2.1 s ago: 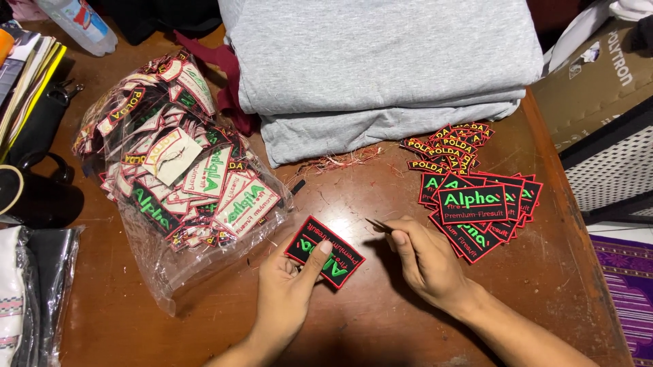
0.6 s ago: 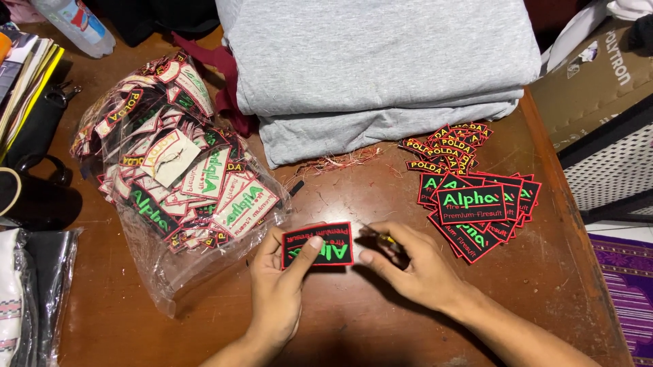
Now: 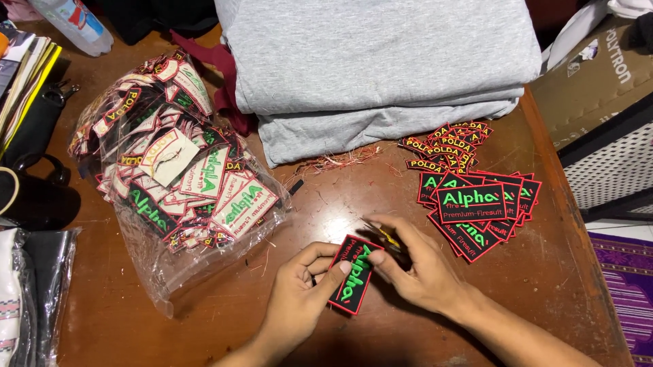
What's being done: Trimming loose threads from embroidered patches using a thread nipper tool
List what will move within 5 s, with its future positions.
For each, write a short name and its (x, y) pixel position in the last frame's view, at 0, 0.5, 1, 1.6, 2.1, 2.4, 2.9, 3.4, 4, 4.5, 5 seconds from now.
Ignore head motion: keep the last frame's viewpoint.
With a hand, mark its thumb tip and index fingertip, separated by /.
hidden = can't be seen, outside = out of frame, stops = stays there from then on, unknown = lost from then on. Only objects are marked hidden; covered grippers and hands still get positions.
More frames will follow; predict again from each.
thread nipper with yellow handle: (386, 238) (378, 243) (379, 244) (379, 244) (385, 227) (368, 240) (372, 241) (371, 242) (371, 244) (380, 232) (370, 244)
left hand: (348, 265)/(352, 259) (342, 263)/(350, 246) (341, 262)/(351, 248) (342, 263)/(352, 248) (344, 263)/(350, 249) (339, 261)/(341, 242) (339, 259)/(344, 244) stops
right hand: (372, 255)/(370, 221) (368, 256)/(358, 234) (368, 254)/(360, 229) (368, 254)/(360, 232) (389, 240)/(377, 217) (367, 252)/(366, 228) (367, 253)/(362, 231) (365, 256)/(363, 231) (365, 256)/(360, 232) (383, 242)/(373, 224) (368, 257)/(363, 231)

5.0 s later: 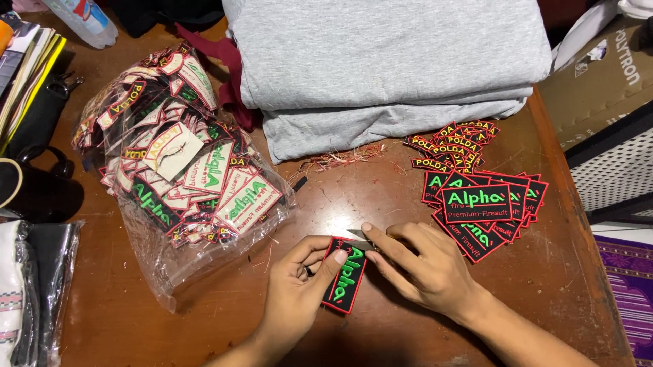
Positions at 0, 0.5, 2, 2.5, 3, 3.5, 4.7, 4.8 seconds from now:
black Alpha embroidered patch with red border: (343, 276) (340, 281) (342, 284) (349, 288) (343, 284) (334, 278) (332, 284) (333, 284)
thread nipper with yellow handle: (373, 242) (372, 244) (368, 251) (373, 250) (401, 208) (374, 245) stops
left hand: (342, 257)/(345, 246) (341, 258)/(348, 248) (346, 260)/(353, 254) (351, 265)/(362, 256) (345, 259)/(351, 257) (338, 255)/(344, 256) (342, 257)/(349, 261) (343, 258)/(349, 263)
right hand: (371, 255)/(367, 229) (370, 257)/(363, 231) (363, 263)/(363, 236) (380, 246)/(365, 240) (412, 211)/(399, 199) (378, 251)/(357, 235) (375, 254)/(354, 236) (373, 258)/(351, 241)

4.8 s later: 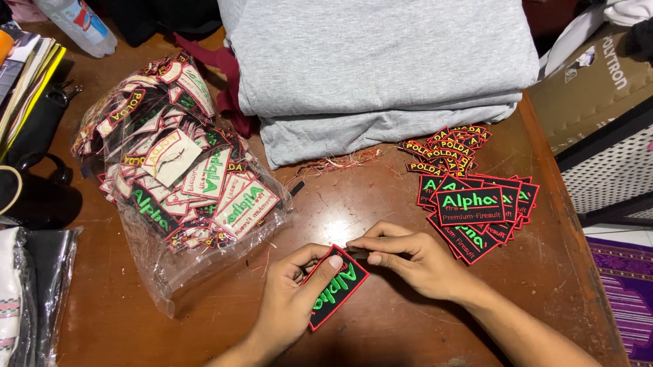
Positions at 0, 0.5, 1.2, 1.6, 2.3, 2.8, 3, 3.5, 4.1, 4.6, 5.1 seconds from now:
black Alpha embroidered patch with red border: (330, 286) (329, 288) (331, 292) (330, 292) (330, 293) (326, 288) (337, 277) (340, 272) (340, 276) (344, 278) (348, 281)
thread nipper with yellow handle: (368, 252) (367, 250) (366, 250) (368, 249) (370, 249) (393, 207) (389, 214) (367, 241) stops
left hand: (339, 261)/(346, 265) (339, 260)/(346, 265) (347, 266)/(351, 273) (346, 266)/(351, 274) (348, 269)/(355, 273) (340, 263)/(345, 271) (331, 256)/(342, 253) (332, 257)/(340, 248) (331, 257)/(344, 248) (334, 261)/(347, 248) (338, 263)/(350, 251)
right hand: (369, 260)/(348, 244) (369, 259)/(349, 240) (373, 258)/(353, 246) (371, 259)/(355, 245) (378, 256)/(360, 245) (393, 216)/(386, 193) (390, 226)/(384, 200) (366, 255)/(361, 231) (367, 261)/(360, 240) (372, 252)/(363, 233) (376, 253)/(364, 236)

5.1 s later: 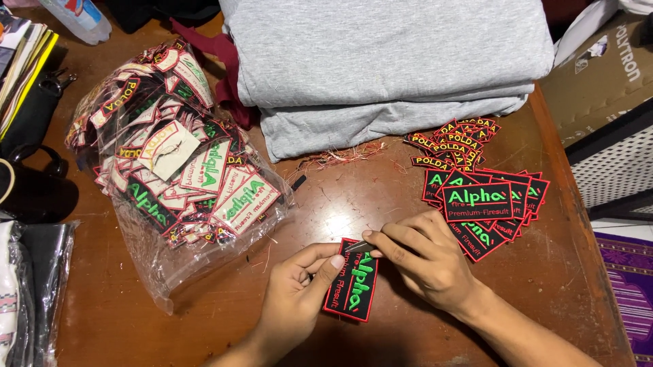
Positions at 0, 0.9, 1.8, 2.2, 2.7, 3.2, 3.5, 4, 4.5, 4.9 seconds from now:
thread nipper with yellow handle: (373, 245) (372, 238) (385, 225) (374, 238) (373, 240) (379, 231) (379, 229) (371, 241) (389, 216) (375, 238)
left hand: (341, 261)/(354, 249) (334, 256)/(343, 244) (338, 258)/(349, 249) (334, 255)/(344, 243) (338, 258)/(349, 246) (340, 259)/(352, 249) (334, 254)/(344, 243) (337, 258)/(347, 247) (339, 258)/(352, 250) (332, 253)/(341, 241)
right hand: (381, 252)/(369, 234) (377, 249)/(370, 229) (389, 234)/(383, 217) (378, 248)/(372, 230) (376, 250)/(370, 231) (383, 240)/(376, 224) (384, 241)/(382, 218) (375, 252)/(368, 232) (393, 227)/(389, 210) (385, 244)/(372, 227)

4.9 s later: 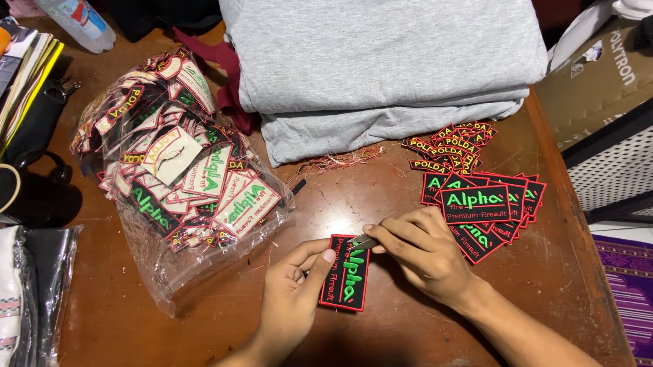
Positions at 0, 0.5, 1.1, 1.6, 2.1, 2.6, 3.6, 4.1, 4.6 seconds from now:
black Alpha embroidered patch with red border: (344, 273) (347, 276) (353, 281) (352, 281) (349, 278) (351, 281) (351, 274) (347, 267) (332, 249)
thread nipper with yellow handle: (373, 240) (372, 244) (371, 246) (373, 243) (374, 242) (372, 245) (367, 258) (387, 251) (392, 225)
left hand: (331, 255)/(341, 244) (335, 258)/(348, 247) (338, 260)/(353, 251) (340, 261)/(353, 251) (335, 261)/(349, 248) (339, 260)/(354, 251) (333, 256)/(332, 229) (326, 251)/(323, 230) (309, 240)/(312, 219)
right hand: (383, 246)/(371, 229) (378, 250)/(369, 231) (382, 252)/(370, 238) (382, 249)/(370, 234) (378, 249)/(372, 230) (380, 250)/(371, 235) (376, 261)/(359, 252) (370, 273)/(352, 263) (404, 240)/(389, 197)

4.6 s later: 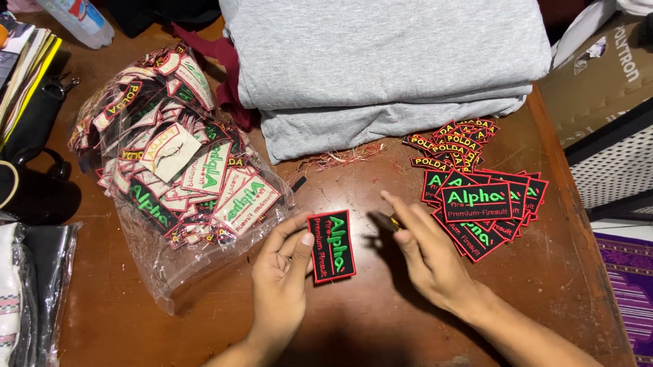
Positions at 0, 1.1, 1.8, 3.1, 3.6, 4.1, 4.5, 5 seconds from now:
black Alpha embroidered patch with red border: (332, 247) (326, 242) (349, 243) (352, 241) (347, 263) (370, 242) (354, 271) (376, 243)
thread nipper with yellow handle: (392, 223) (387, 279) (414, 237) (404, 238) (415, 237) (429, 226) (400, 248) (433, 218)
left hand: (308, 239)/(311, 217) (322, 245)/(337, 240) (284, 233)/(323, 243) (291, 233)/(326, 232) (330, 246)/(341, 251) (290, 223)/(320, 225) (377, 305)/(358, 240) (324, 242)/(328, 224)
right hand: (403, 238)/(388, 194) (361, 294)/(354, 293) (383, 239)/(389, 251) (377, 241)/(379, 252) (383, 239)/(376, 229) (400, 219)/(399, 231) (371, 250)/(371, 255) (401, 216)/(404, 230)

